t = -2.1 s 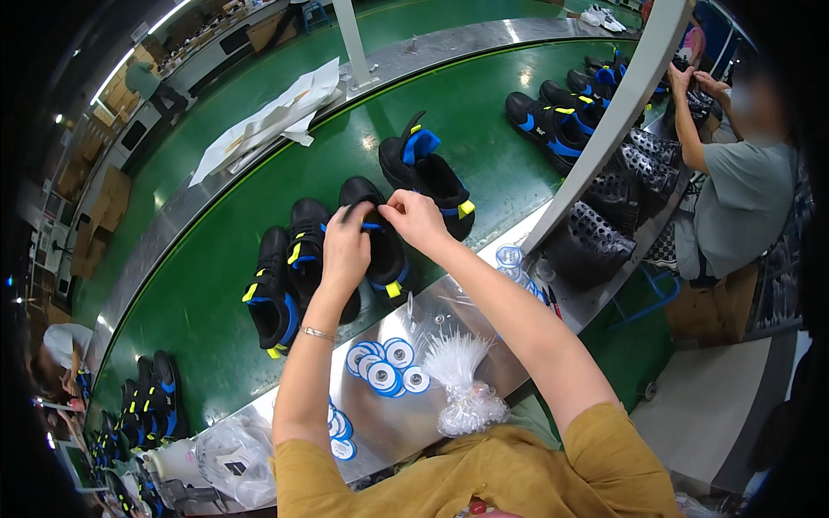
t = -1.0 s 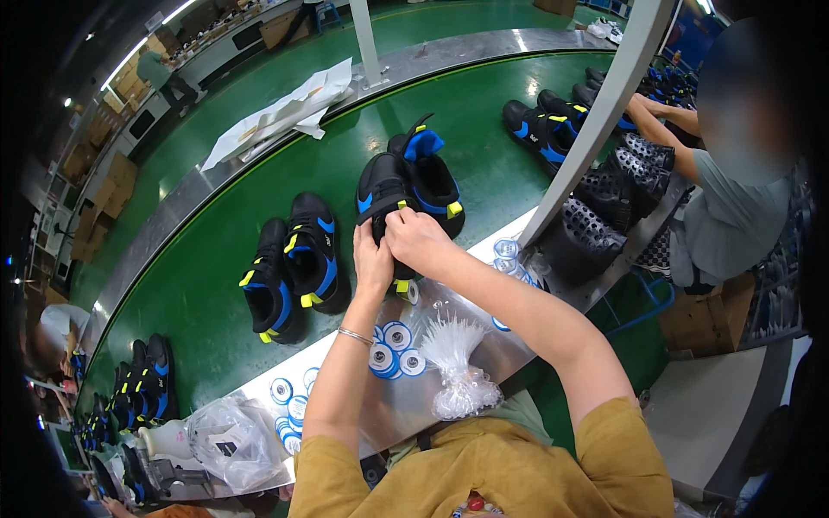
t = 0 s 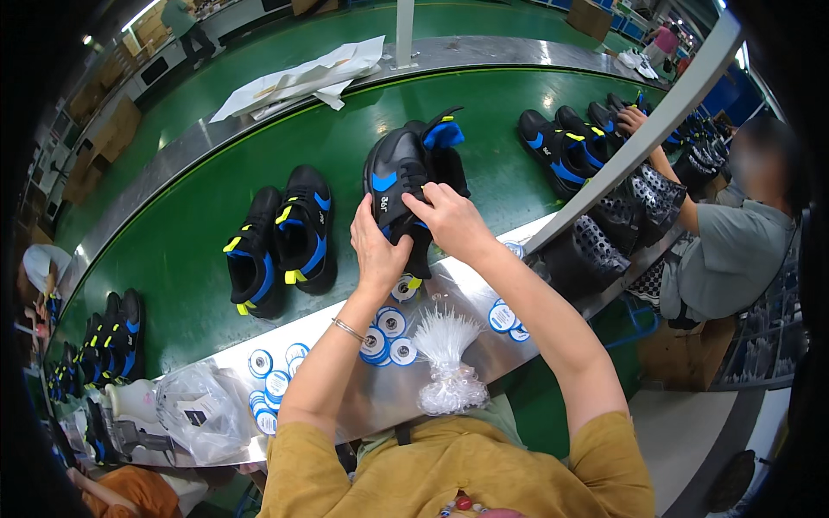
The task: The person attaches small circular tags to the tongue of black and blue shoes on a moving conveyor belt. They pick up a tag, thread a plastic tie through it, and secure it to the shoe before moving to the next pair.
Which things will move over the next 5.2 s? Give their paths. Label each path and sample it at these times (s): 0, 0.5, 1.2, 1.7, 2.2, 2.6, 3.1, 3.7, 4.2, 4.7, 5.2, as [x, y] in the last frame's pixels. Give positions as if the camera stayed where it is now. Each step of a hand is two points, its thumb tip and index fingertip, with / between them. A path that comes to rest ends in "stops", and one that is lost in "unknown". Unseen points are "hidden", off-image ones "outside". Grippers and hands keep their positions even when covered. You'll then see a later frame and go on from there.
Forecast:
black and blue shoe: [399, 194] [379, 200] [376, 196] [359, 193] stops
black and blue shoe: [444, 158] [444, 158] [422, 184] [412, 192] [418, 201] [417, 208] [410, 212] [407, 208] [387, 202] [378, 205] [371, 208]
left hand: [402, 236]/[369, 195] [394, 236]/[380, 198] [344, 193]/[337, 168] [383, 184]/[376, 165] [398, 194]/[391, 168] [388, 197]/[393, 174] [381, 207]/[385, 201] [387, 203]/[392, 185] [347, 229]/[356, 210] [329, 241]/[336, 223] [331, 230]/[328, 221]
right hand: [431, 218]/[410, 195] [413, 220]/[400, 196] [415, 228]/[417, 214] [434, 179]/[430, 161] [421, 180]/[423, 166] [428, 190]/[415, 188] [412, 187]/[405, 181] [439, 187]/[436, 176] [410, 192]/[406, 187] [400, 228]/[395, 222] [377, 239]/[378, 233]

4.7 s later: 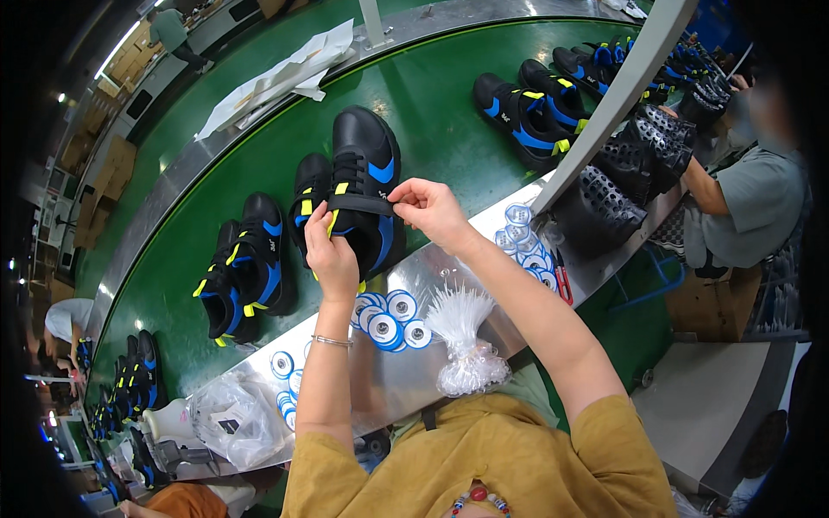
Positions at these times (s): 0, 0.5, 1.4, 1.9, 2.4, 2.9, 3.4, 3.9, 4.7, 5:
black and blue shoe: [363, 192] [357, 196] [309, 248] stops
thin clear plastic tie: hidden hidden hidden hidden hidden hidden [466, 260] [469, 226] [451, 210] [476, 231]
left hand: [329, 234]/[330, 215] [328, 223]/[323, 215] [381, 301]/[375, 289] [466, 355]/[468, 332] [480, 363]/[478, 332] [478, 360]/[476, 331] [481, 360]/[479, 330] [479, 358]/[477, 328] [475, 356]/[475, 327] [410, 337]/[403, 322]
right hand: [397, 208]/[391, 203] [377, 223]/[377, 217] [473, 277]/[475, 276] [447, 283]/[450, 282] [451, 273]/[458, 271] [472, 291]/[474, 284] [469, 250]/[472, 252] [470, 215]/[473, 217] [461, 195]/[456, 198] [486, 225]/[481, 228]

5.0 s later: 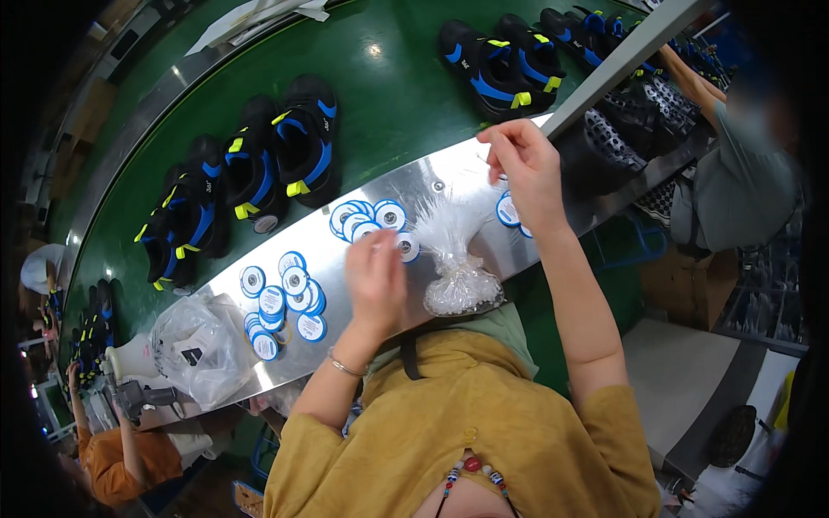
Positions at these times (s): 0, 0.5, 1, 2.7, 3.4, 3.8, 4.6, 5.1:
black and blue shoe: [484, 70] [484, 70] [484, 70] [484, 70] [468, 69] stops
round blue and white tag: [365, 234] [365, 238] [357, 234] [447, 184] [511, 119] [498, 122] [500, 112] [494, 119]
thin clear plastic tie: [484, 140] [458, 175] [418, 197] [441, 181] [496, 114] [478, 114] [488, 110] [474, 104]
left hand: [398, 252]/[392, 233] [370, 240]/[353, 223] [352, 230]/[345, 228] [435, 175]/[429, 179] [476, 114]/[476, 116] [464, 113]/[465, 117] [480, 104]/[482, 110] [463, 108]/[467, 95]
right hand: [496, 135]/[489, 138] [465, 177]/[455, 174] [425, 209]/[415, 200] [451, 185]/[450, 186] [513, 126]/[512, 123] [499, 120]/[495, 112] [499, 106]/[497, 102] [478, 107]/[478, 107]

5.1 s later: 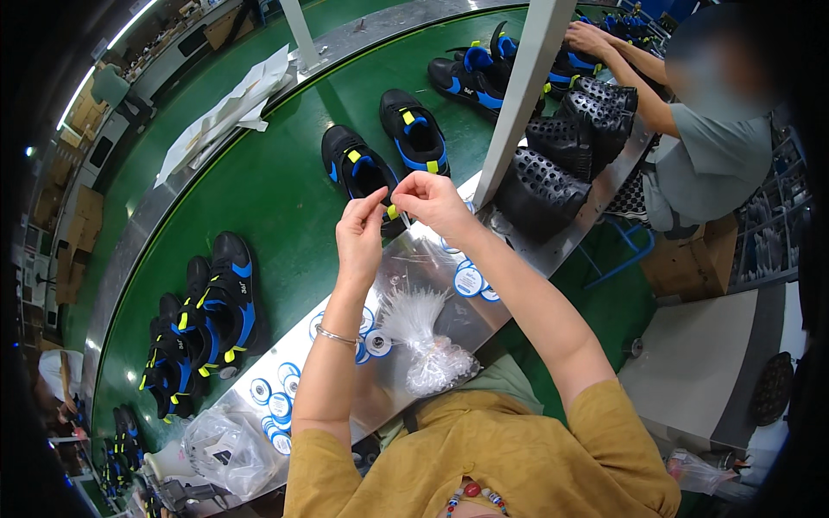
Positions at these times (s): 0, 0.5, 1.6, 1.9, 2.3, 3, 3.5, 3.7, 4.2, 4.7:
black and blue shoe: [360, 170] [360, 170] [341, 175] [325, 204] stops
round blue and white tag: [404, 218] [397, 224] [351, 252] stops
round blue and white tag: hidden hidden hidden hidden [348, 334] [348, 334] [353, 330] [348, 330] [369, 318] [390, 322]
thin clear plastic tie: hidden hidden hidden hidden [410, 272] [429, 221] [421, 254] [407, 281] [376, 305] [387, 303]
left hand: [382, 204]/[383, 187] [385, 216]/[383, 185] [373, 204]/[365, 185] [362, 247]/[353, 226] [436, 335]/[430, 308] [429, 335]/[423, 311] [360, 331]/[340, 325] [356, 328]/[343, 322] [375, 313]/[371, 311] [382, 304]/[388, 310]
right hand: [394, 199]/[396, 198] [385, 210]/[386, 209] [425, 226]/[421, 226] [412, 270]/[423, 270] [412, 268]/[413, 268] [431, 216]/[429, 214] [420, 254]/[422, 255] [406, 283]/[407, 284] [381, 303]/[385, 301] [395, 306]/[393, 302]

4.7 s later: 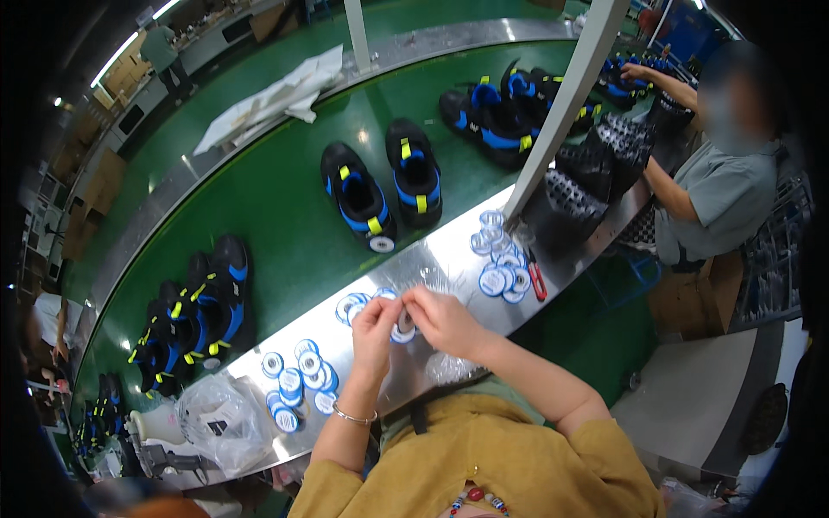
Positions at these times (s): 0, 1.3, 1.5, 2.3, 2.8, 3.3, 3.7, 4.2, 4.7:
round blue and white tag: [404, 320] [473, 287] [474, 286] [478, 284] stops
thin clear plastic tie: [402, 302] [478, 289] [478, 288] [482, 285] stops
left hand: [396, 302]/[401, 309] [528, 338]/[525, 331] stops
right hand: [409, 306]/[407, 302] [475, 313]/[476, 296] [471, 308]/[475, 286] [480, 296]/[483, 278] [478, 288]/[484, 288] [478, 304]/[478, 285] [478, 288]/[484, 287] stops

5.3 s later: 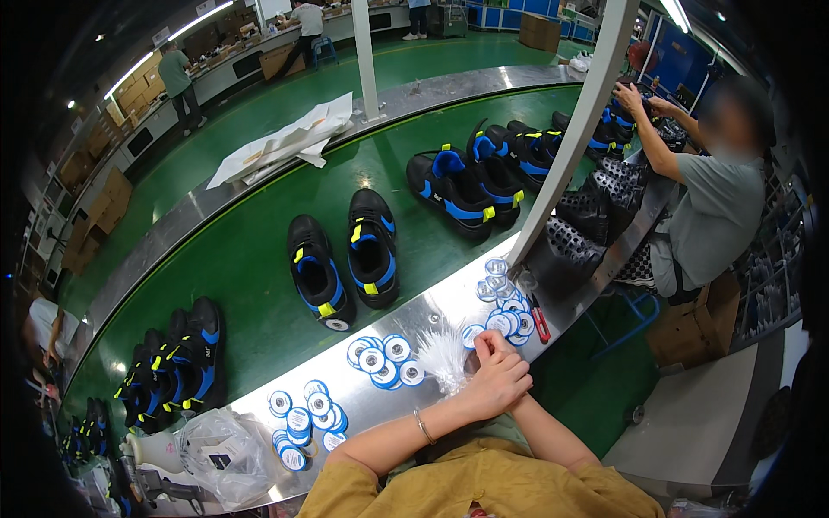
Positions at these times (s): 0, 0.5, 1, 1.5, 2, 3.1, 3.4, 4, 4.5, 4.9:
black and blue shoe: [451, 190] [451, 190] [451, 190] [451, 190] [460, 190] [430, 213] [424, 215] [414, 217] stops
round blue and white tag: [473, 335] [473, 335] [473, 335] [475, 333] [474, 335] hidden hidden [421, 273] [421, 276] [415, 280]
thin clear plastic tie: [478, 337] [478, 337] [478, 335] [480, 335] [479, 337] [431, 264] [422, 269] [427, 253] [411, 255] [405, 262]
left hand: [525, 389]/[523, 382] [525, 388]/[524, 381] [525, 387]/[525, 380] [528, 388]/[529, 380] [470, 229]/[463, 207] [414, 260]/[416, 261] [408, 262]/[409, 263] [418, 256]/[421, 259] [405, 262]/[409, 254] [404, 270]/[406, 248]
right hand: [473, 343]/[478, 342] [473, 355]/[475, 338] [473, 342]/[477, 338] [475, 341]/[479, 339] [477, 341]/[479, 341] [445, 265]/[447, 265] [433, 263]/[434, 262] [435, 246]/[436, 246] [415, 255]/[417, 256] [408, 264]/[413, 265]

